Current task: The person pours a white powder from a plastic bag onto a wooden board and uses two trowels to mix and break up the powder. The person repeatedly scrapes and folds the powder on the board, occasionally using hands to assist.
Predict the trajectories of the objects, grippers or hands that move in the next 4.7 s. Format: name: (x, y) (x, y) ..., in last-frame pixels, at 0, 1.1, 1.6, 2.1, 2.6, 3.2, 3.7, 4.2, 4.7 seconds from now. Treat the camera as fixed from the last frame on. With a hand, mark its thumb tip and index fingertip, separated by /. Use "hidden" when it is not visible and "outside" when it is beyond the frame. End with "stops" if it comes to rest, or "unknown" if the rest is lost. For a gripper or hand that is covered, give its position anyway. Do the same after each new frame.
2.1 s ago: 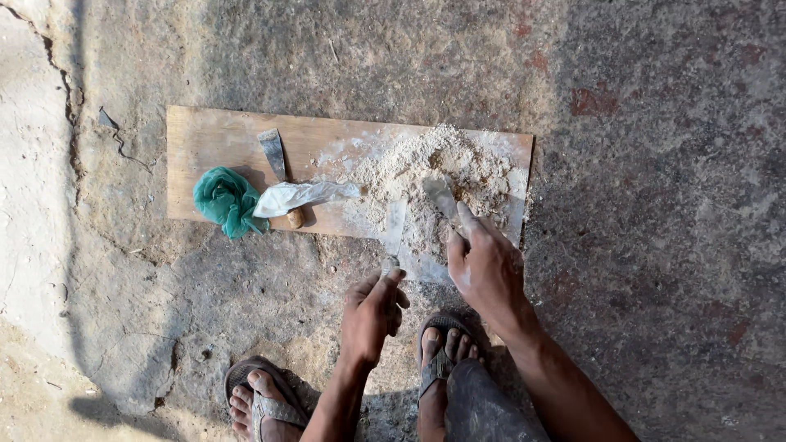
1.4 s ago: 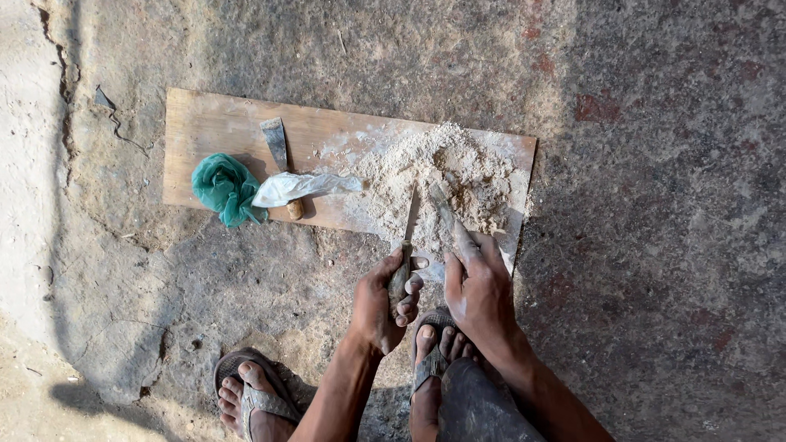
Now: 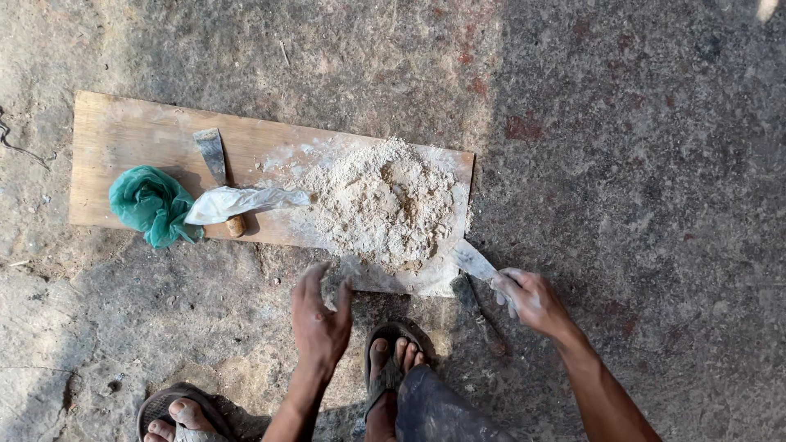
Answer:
wide putty knife with grey-yellow handle: (491, 275) (496, 149) (423, 128) (474, 208) (457, 174) (456, 241) (431, 286) (417, 275) (454, 248)
left hand: (346, 282)/(329, 265) (411, 145)/(414, 138) (389, 189)/(393, 146) (356, 255)/(339, 210) (352, 271)/(322, 237) (365, 277)/(324, 237) (368, 257)/(331, 220) (379, 264)/(340, 219) (365, 245)/(336, 206)
right hand: (500, 281)/(500, 269) (503, 145)/(505, 142) (413, 145)/(427, 139) (478, 221)/(483, 218) (449, 185)/(453, 185) (459, 262)/(459, 247) (427, 303)/(430, 294) (413, 294)/(419, 272) (470, 247)/(447, 253)

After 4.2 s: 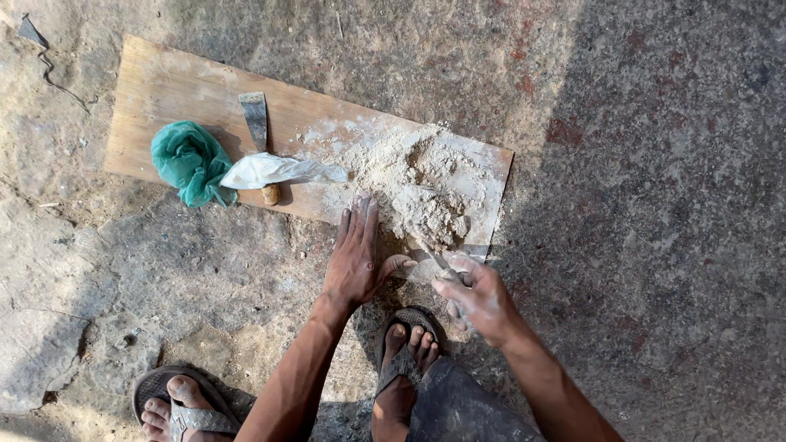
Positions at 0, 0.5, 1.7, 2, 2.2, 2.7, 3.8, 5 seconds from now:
wide putty knife with grey-yellow handle: (447, 269) (486, 247) (476, 249) (436, 236) (435, 243) (423, 208) (449, 258) (407, 274)
left hand: (410, 253)/(375, 204) (398, 233)/(372, 191) (377, 240)/(362, 197) (381, 242)/(366, 200) (381, 242)/(365, 200) (382, 245)/(366, 201) (367, 236)/(332, 196) (377, 244)/(364, 206)
right hand: (443, 287)/(448, 266) (502, 247)/(477, 251) (479, 269)/(477, 260) (421, 252)/(420, 246) (426, 275)/(437, 290) (410, 240)/(417, 249) (444, 269)/(448, 253) (410, 275)/(403, 289)

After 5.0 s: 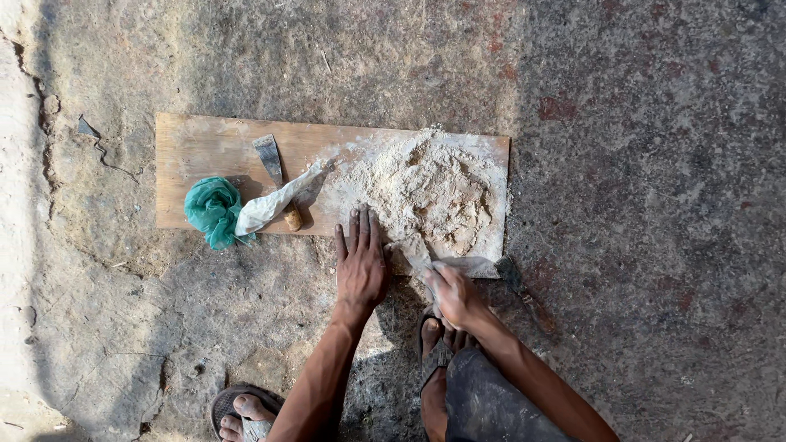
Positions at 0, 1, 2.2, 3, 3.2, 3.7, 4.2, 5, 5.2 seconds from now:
wide putty knife with grey-yellow handle: (426, 271) (468, 259) (431, 200) (411, 216) (414, 231) (411, 230) (416, 224) (394, 230) (413, 226)
left hand: (393, 249)/(375, 216) (405, 240)/(379, 209) (404, 243)/(374, 212) (380, 248)/(377, 209) (365, 252)/(376, 208) (403, 235)/(368, 206) (379, 209)/(368, 194) (377, 237)/(348, 211) (375, 235)/(352, 210)
right hand: (429, 271)/(425, 286) (473, 287)/(478, 264) (434, 261)/(431, 240) (407, 239)/(401, 222) (422, 256)/(407, 232) (422, 268)/(415, 242) (413, 265)/(412, 246) (412, 261)/(404, 234) (418, 259)/(419, 243)

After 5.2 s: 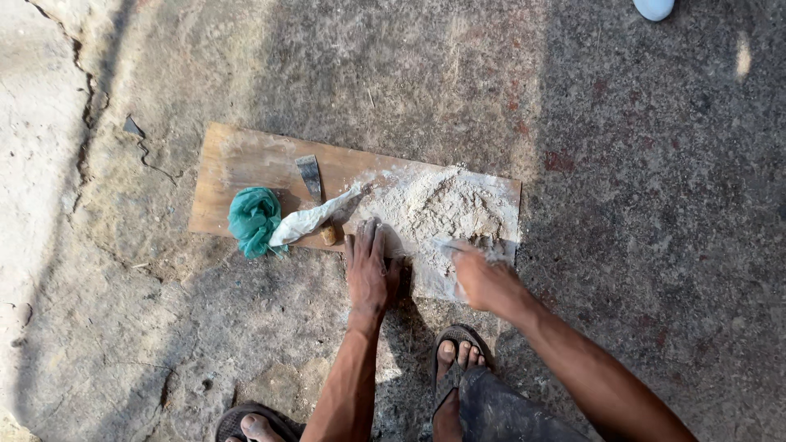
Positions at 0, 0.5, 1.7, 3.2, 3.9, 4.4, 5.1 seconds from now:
wide putty knife with grey-yellow handle: (450, 248) (435, 228) (430, 226) (435, 240) (452, 232) (437, 238) (463, 260)
left hand: (404, 256)/(382, 231) (417, 251)/(383, 216) (420, 257)/(389, 231) (418, 254)/(384, 227) stops
right hand: (455, 278)/(452, 264) (447, 265)/(436, 244) (441, 259)/(435, 239) (448, 278)/(438, 246) (447, 259)/(446, 236) (452, 266)/(435, 237) (471, 282)/(464, 274)

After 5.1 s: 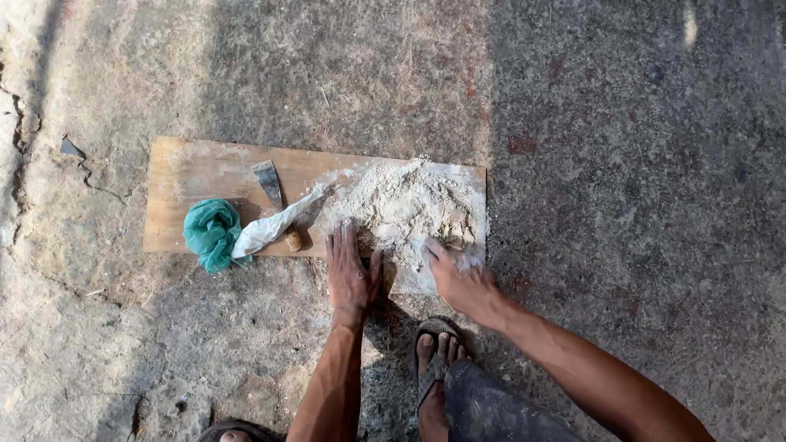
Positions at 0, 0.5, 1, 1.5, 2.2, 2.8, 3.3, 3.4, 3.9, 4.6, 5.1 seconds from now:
wide putty knife with grey-yellow handle: (430, 253) (451, 270) (438, 298) (443, 271) (410, 268) (414, 277) (397, 269) (396, 269) (396, 256) (405, 254) (419, 256)
narrow putty knife with dark handle: hidden hidden (508, 307) (508, 307) (508, 307) (491, 302) (486, 316) (471, 310) (430, 268) (445, 242) (426, 262)
left hand: (383, 249)/(351, 227) (374, 237)/(363, 224) (371, 278)/(359, 242) (372, 244)/(357, 220) (406, 261)/(387, 223) (420, 276)/(420, 281) (409, 288)/(389, 265) (408, 286)/(387, 267) (403, 277)/(389, 262) (413, 276)/(402, 258) (428, 284)/(418, 260)
right hand: (438, 274)/(432, 266) (453, 279)/(449, 256) (435, 301)/(431, 291) (452, 269)/(442, 268) (421, 265)/(404, 265) (490, 296)/(497, 275) (503, 330)/(497, 307) (492, 323)/(480, 306) (455, 275)/(444, 269) (475, 262)/(458, 250) (462, 261)/(446, 262)

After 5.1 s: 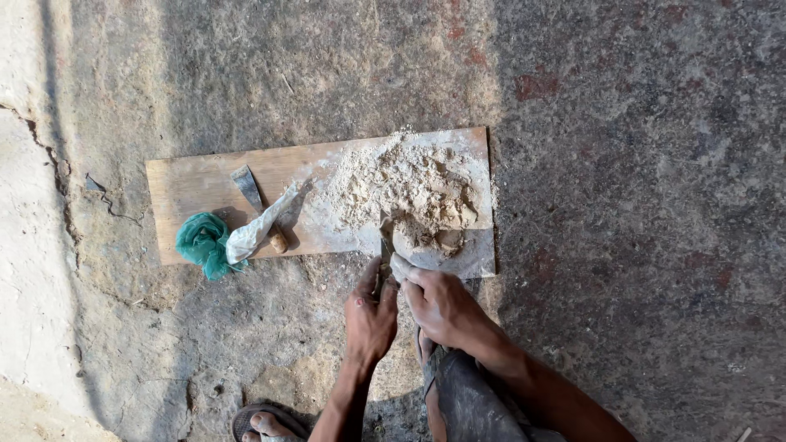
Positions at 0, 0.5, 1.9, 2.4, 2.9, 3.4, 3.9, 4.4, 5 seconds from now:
wide putty knife with grey-yellow handle: (384, 254) (378, 255) (380, 268) (392, 261) (395, 270) (360, 277) (391, 280) (463, 277) (477, 168)
narrow putty knife with dark handle: (398, 258) (404, 252) (403, 238) (414, 238) (420, 249) (410, 266) (361, 292) (408, 313) (335, 255)
left hand: (393, 287)/(386, 258) (384, 283)/(375, 260) (381, 301)/(366, 275) (394, 282)/(385, 267) (398, 277)/(393, 259) (360, 290)/(364, 305) (383, 303)/(414, 293) (399, 327)/(437, 309) (346, 268)/(350, 273)
right hand: (411, 265)/(403, 264) (410, 275)/(403, 251) (410, 265)/(411, 256) (423, 279)/(429, 250) (422, 288)/(428, 249) (421, 302)/(425, 271) (386, 350)/(381, 344) (443, 311)/(449, 292) (483, 172)/(487, 168)

